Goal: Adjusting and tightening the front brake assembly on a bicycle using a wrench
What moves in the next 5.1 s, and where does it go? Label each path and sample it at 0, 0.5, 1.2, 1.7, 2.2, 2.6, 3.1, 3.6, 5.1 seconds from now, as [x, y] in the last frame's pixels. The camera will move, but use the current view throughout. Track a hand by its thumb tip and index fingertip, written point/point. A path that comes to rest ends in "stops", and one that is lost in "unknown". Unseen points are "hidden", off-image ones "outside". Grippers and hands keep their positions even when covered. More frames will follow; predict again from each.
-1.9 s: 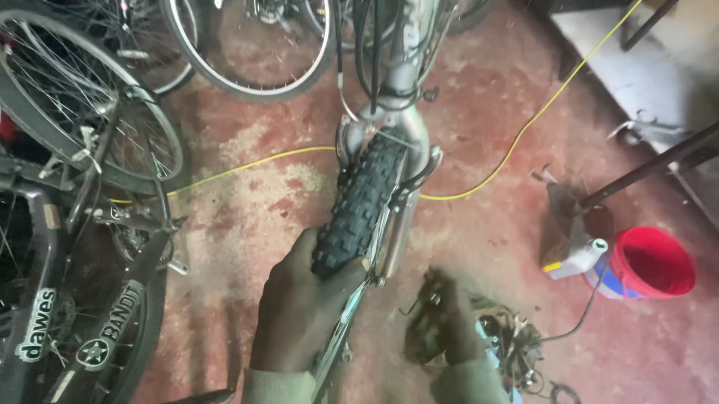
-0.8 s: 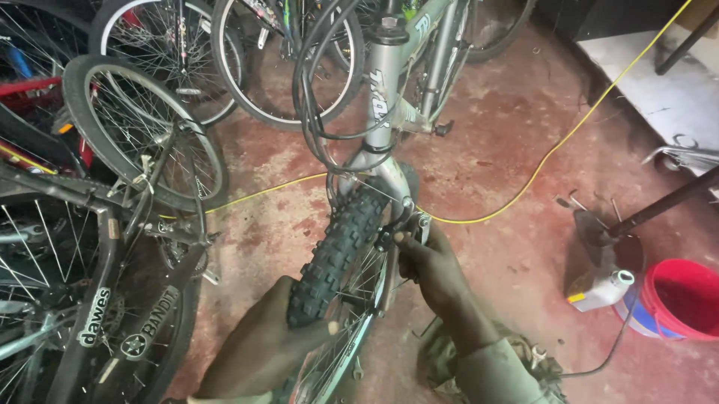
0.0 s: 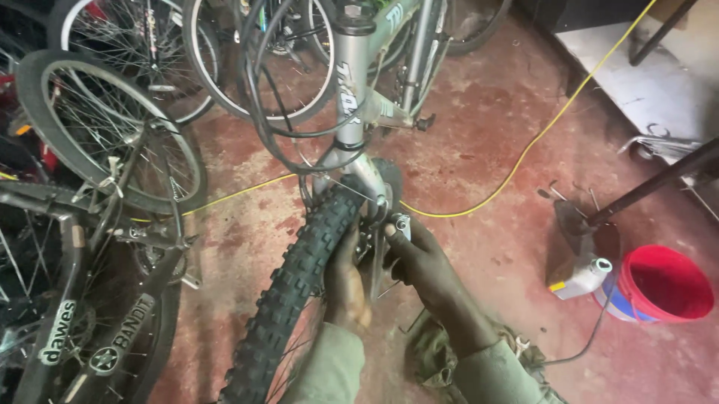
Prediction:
bunch of metal hex keys and wrench: [402, 229] [409, 242] [412, 239] [430, 245] [420, 255] [422, 253] [420, 222] [422, 230] [405, 285]
left hand: [355, 230]/[359, 225] [356, 222]/[352, 217] [354, 225]/[357, 219] [369, 248]/[359, 244] [365, 245]/[355, 244] [370, 257]/[364, 239] [370, 258]/[365, 239] [371, 256]/[369, 243] [353, 224]/[349, 216]
right hand: [390, 226]/[386, 227] [390, 240]/[392, 224] [415, 229]/[408, 222] [416, 226]/[415, 214] [418, 230]/[414, 211] [414, 232]/[407, 213] [422, 232]/[417, 229] [426, 221]/[416, 216] [384, 236]/[384, 232]

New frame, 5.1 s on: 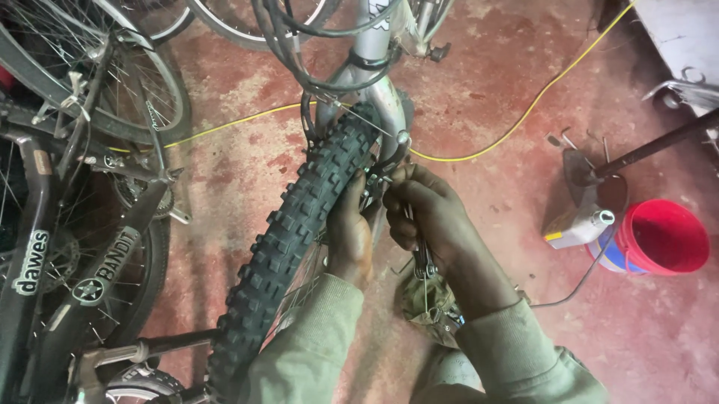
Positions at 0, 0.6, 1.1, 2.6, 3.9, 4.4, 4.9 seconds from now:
bunch of metal hex keys and wrench: [419, 241] [433, 240] hidden [407, 177] hidden [405, 244] [405, 251]
right hand: [398, 185]/[398, 181] [398, 181]/[399, 180] [382, 188]/[386, 164] [380, 179]/[381, 173] [384, 177]/[381, 191] [390, 177]/[392, 185] [384, 180]/[384, 183]

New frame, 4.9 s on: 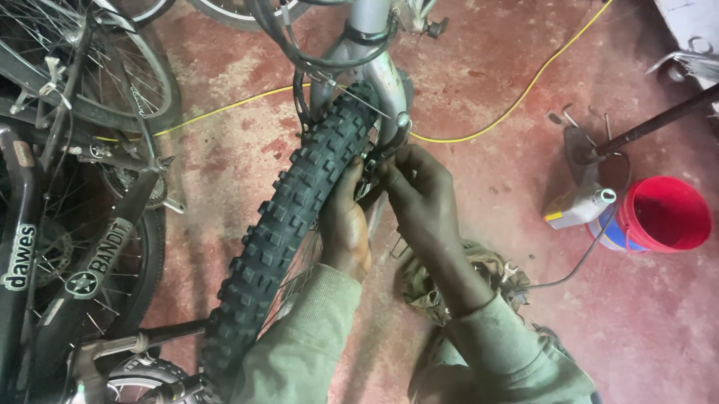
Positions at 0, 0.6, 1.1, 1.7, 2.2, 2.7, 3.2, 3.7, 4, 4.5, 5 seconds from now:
bunch of metal hex keys and wrench: [400, 240] [398, 238] [398, 236] [398, 235] [397, 234] [396, 234] [395, 234] [395, 221] [395, 232] [384, 231] [399, 231]
left hand: [356, 159]/[351, 152] [353, 156]/[352, 149] [356, 155]/[351, 148] [355, 153]/[350, 148] [355, 155]/[352, 149] [352, 153]/[349, 147] [358, 151]/[354, 146] [361, 158]/[352, 151] [352, 146]/[351, 145] [354, 154]/[354, 155] [364, 155]/[373, 164]
right hand: [377, 167]/[377, 171] [389, 160]/[386, 171] [385, 155]/[381, 171] [378, 168]/[382, 168] [382, 161]/[379, 178] [378, 161]/[378, 169] [380, 167]/[384, 170] [407, 171]/[401, 159] [389, 169]/[385, 161] [375, 167]/[373, 169] [392, 157]/[395, 173]

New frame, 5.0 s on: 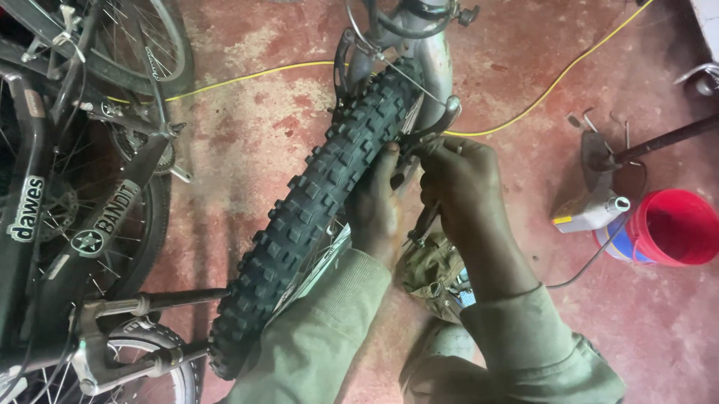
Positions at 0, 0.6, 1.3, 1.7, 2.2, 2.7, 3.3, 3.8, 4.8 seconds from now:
bunch of metal hex keys and wrench: [425, 220] [424, 219] [425, 215] [426, 212] [419, 208] [429, 205] [418, 216] [409, 207] [433, 210]
left hand: [400, 137]/[403, 148] [395, 137]/[394, 136] [392, 133]/[413, 152] [392, 126]/[398, 133] [394, 133]/[395, 131] [392, 143]/[407, 153] [405, 131]/[410, 136] [399, 125]/[407, 121] [395, 128]/[397, 132]
right hand: [425, 142]/[427, 159] [415, 146]/[417, 159] [421, 138]/[423, 150] [423, 136]/[425, 148] [420, 134]/[420, 150] [423, 135]/[425, 153] [421, 140]/[427, 150] [415, 137]/[419, 149] [415, 152]/[418, 168]

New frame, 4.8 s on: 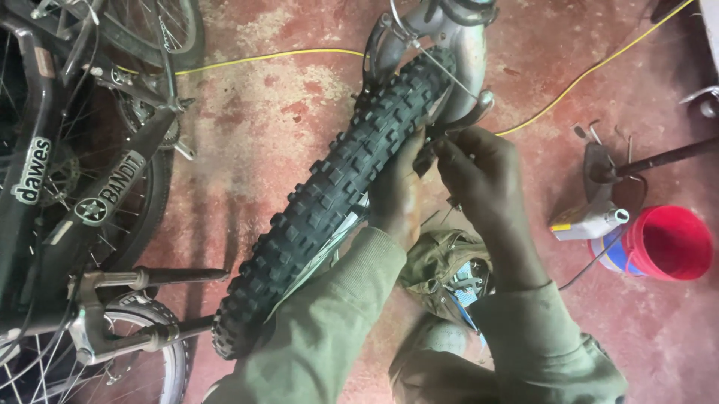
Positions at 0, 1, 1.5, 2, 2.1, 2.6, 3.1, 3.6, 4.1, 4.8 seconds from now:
bunch of metal hex keys and wrench: [452, 203] [449, 146] hidden hidden hidden hidden hidden hidden hidden [448, 183]
left hand: [423, 118]/[420, 123] [430, 123]/[414, 128] [417, 114]/[416, 127] [425, 126]/[412, 125] [427, 128]/[415, 125] [417, 126]/[416, 139] [414, 120]/[420, 129] [428, 121]/[416, 119] [396, 129]/[407, 132] [401, 131]/[403, 140]
right hand: [439, 143]/[441, 159] [437, 147]/[442, 151] [440, 146]/[437, 143] [439, 149]/[437, 145] [438, 148]/[438, 150] [429, 151]/[435, 163] [419, 151]/[433, 158] [416, 146]/[432, 162] [417, 145]/[428, 153] [430, 143]/[433, 134]

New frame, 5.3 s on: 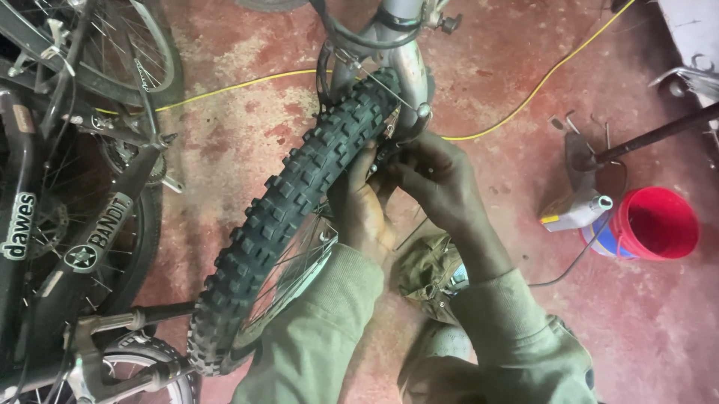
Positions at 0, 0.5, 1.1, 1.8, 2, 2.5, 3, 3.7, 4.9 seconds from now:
silver bicycle with knobby front tire: [384, 71] [385, 68] [380, 69] [388, 71] [387, 70] [387, 69] [389, 73] [393, 72] [407, 77]
left hand: [372, 135]/[369, 139] [378, 132]/[372, 140] [372, 138]/[372, 147] [378, 132]/[372, 143] [378, 133]/[372, 141] [379, 137]/[374, 146] [376, 143]/[369, 145] [374, 143]/[377, 149] [391, 143]/[383, 143]
right hand: [386, 167]/[387, 152] [390, 157]/[386, 147] [393, 162]/[388, 145] [400, 161]/[404, 162] [398, 162]/[404, 158] [393, 160]/[409, 170] [378, 166]/[411, 182] [375, 163]/[401, 179] [398, 164]/[399, 157]

